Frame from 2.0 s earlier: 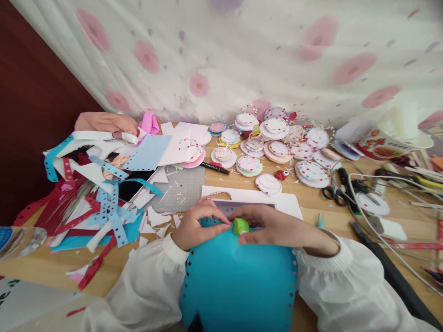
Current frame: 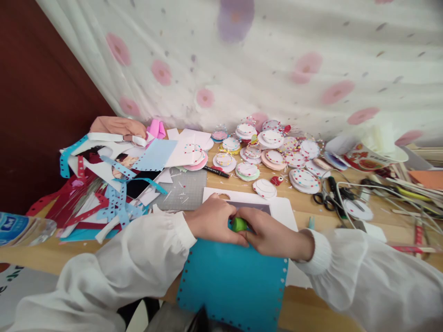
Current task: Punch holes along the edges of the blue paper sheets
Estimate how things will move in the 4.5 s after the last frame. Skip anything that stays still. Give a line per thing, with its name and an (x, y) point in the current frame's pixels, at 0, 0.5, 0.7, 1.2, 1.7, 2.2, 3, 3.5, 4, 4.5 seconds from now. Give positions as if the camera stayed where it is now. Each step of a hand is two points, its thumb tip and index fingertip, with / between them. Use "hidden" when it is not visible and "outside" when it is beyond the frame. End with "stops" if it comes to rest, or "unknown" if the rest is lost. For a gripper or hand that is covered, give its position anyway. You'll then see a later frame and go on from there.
blue paper sheet with punched edges: (233, 279) (246, 278) (244, 278) (242, 282) (237, 279) (235, 278) (237, 280) (240, 281) (237, 277) (231, 276)
small green hole punch: (239, 224) (250, 214) (256, 209) (256, 227) (251, 234) (248, 232) (247, 226) (245, 223) (251, 225) (250, 227)
left hand: (249, 247)/(231, 228) (234, 244)/(226, 237) (235, 248)/(228, 249) (234, 243)/(224, 251) (231, 238)/(224, 245) (231, 236)/(222, 243) (256, 249)/(240, 225) (256, 244)/(239, 225) (234, 234)/(226, 233) (230, 233)/(226, 233)
right hand: (243, 233)/(237, 229) (248, 220)/(245, 218) (255, 209)/(253, 216) (256, 244)/(250, 231) (251, 254)/(245, 236) (248, 249)/(244, 235) (250, 236)/(241, 225) (249, 232)/(243, 226) (249, 239)/(245, 227) (247, 239)/(248, 231)

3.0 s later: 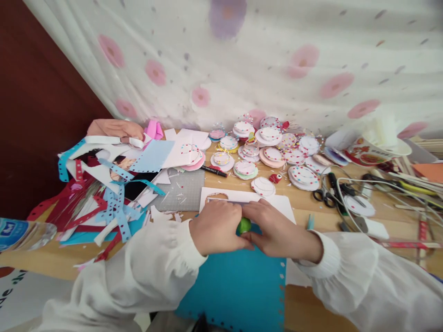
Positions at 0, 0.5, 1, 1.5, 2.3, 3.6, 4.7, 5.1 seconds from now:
blue paper sheet with punched edges: (234, 281) (237, 282) (233, 278) (228, 277) (234, 275) (227, 278) (219, 281) (210, 244)
small green hole punch: (244, 226) (242, 223) (248, 225) (247, 227) (244, 227) (247, 228) (267, 211) (285, 224)
left hand: (253, 249)/(237, 225) (253, 244)/(236, 225) (231, 235)/(223, 234) (227, 233)/(223, 234) (252, 246)/(253, 209) (252, 249)/(252, 214) (230, 244)/(231, 252) (175, 195)/(177, 190)
right hand: (247, 237)/(237, 225) (247, 232)/(240, 226) (246, 240)/(242, 227) (244, 240)/(245, 231) (250, 235)/(239, 228) (250, 237)/(240, 228) (271, 212)/(258, 211) (284, 226)/(277, 221)

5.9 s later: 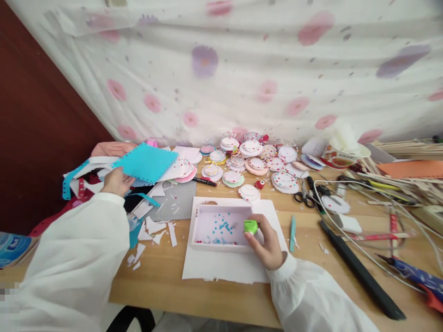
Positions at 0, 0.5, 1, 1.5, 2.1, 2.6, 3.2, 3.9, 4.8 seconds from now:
small green hole punch: (251, 227) (266, 208) (270, 210) stops
shallow pale pink box: (222, 227) (218, 226) (216, 218) (212, 207) (210, 202) (210, 202) (210, 202) (210, 202) (219, 201)
round white tiered paper ornament: (249, 193) (249, 193) (249, 193) (247, 196) (229, 221) (220, 241) (222, 241) (221, 245) (222, 247)
teal tweezers: (292, 233) (292, 233) (292, 233) (292, 233) (292, 233) (292, 233) (292, 233) (292, 233) (306, 224)
left hand: (138, 158)/(139, 158) (203, 227)/(207, 204) (200, 235)/(208, 202) (201, 223)/(202, 190) (235, 252)/(218, 204) (229, 250)/(222, 219) (231, 249)/(226, 222) (221, 258)/(218, 224) (200, 219)/(204, 220)
right hand: (248, 231)/(248, 224) (262, 214)/(263, 206) (259, 205)/(252, 200) (248, 202)/(245, 199) (248, 232)/(242, 227) (238, 254)/(234, 242) (239, 250)/(233, 245) (305, 238)/(289, 232) (292, 219)/(287, 212)

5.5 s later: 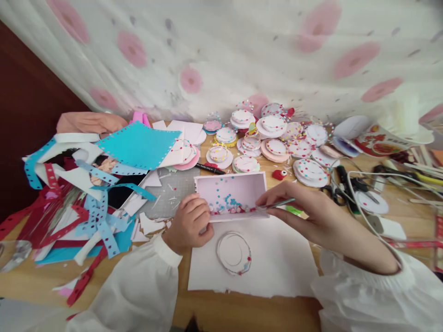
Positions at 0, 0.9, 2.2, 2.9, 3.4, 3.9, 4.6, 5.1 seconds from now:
shallow pale pink box: (230, 196) (231, 197) (228, 196) (228, 192) (225, 187) stops
teal tweezers: (278, 204) (258, 199) (253, 200) (270, 193) (292, 227) (279, 234) (266, 232) (269, 234)
left hand: (208, 220)/(209, 224) (209, 220)/(209, 225) (208, 221)/(209, 227) (207, 216)/(212, 216) (241, 282)/(239, 233) (233, 231)/(236, 222) (232, 229)/(236, 231) (231, 229)/(236, 231)
right hand: (269, 210)/(266, 206) (267, 203)/(261, 202) (253, 200)/(258, 205) (267, 193)/(268, 196) (277, 221)/(277, 223) (268, 228)/(268, 230) (261, 232)/(260, 232) (260, 233)/(260, 234)

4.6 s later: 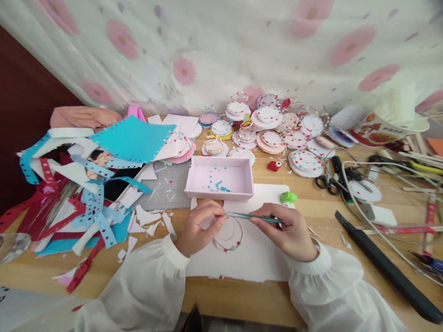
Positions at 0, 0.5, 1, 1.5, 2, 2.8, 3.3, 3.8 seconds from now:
teal tweezers: (255, 218) (258, 220) (258, 221) (262, 218) (227, 223) (218, 234) stops
long black tool: (386, 266) (386, 266) (386, 266) (386, 266) (386, 266) (377, 256) (369, 252) (354, 232)
left hand: (225, 218)/(228, 220) (223, 218)/(228, 219) (224, 218)/(229, 219) (230, 246)/(230, 241) (228, 226)/(233, 234) (214, 208)/(215, 226) (216, 209)/(216, 227) (217, 210)/(217, 228)
right hand: (252, 220)/(252, 220) (252, 220)/(252, 221) (251, 220)/(252, 223) (258, 217)/(260, 221) (244, 238)/(234, 245) (371, 263)/(366, 249) (355, 237)/(348, 225) (349, 229)/(349, 218)

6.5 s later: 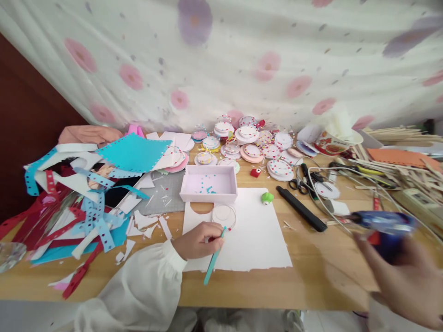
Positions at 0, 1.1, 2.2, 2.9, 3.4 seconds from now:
teal tweezers: (215, 257) (210, 248) stops
blue hot glue gun: (385, 229) (256, 207) stops
left hand: (223, 239)/(208, 246) (218, 230)/(204, 235) stops
right hand: (350, 232)/(366, 236) (253, 214)/(261, 211) stops

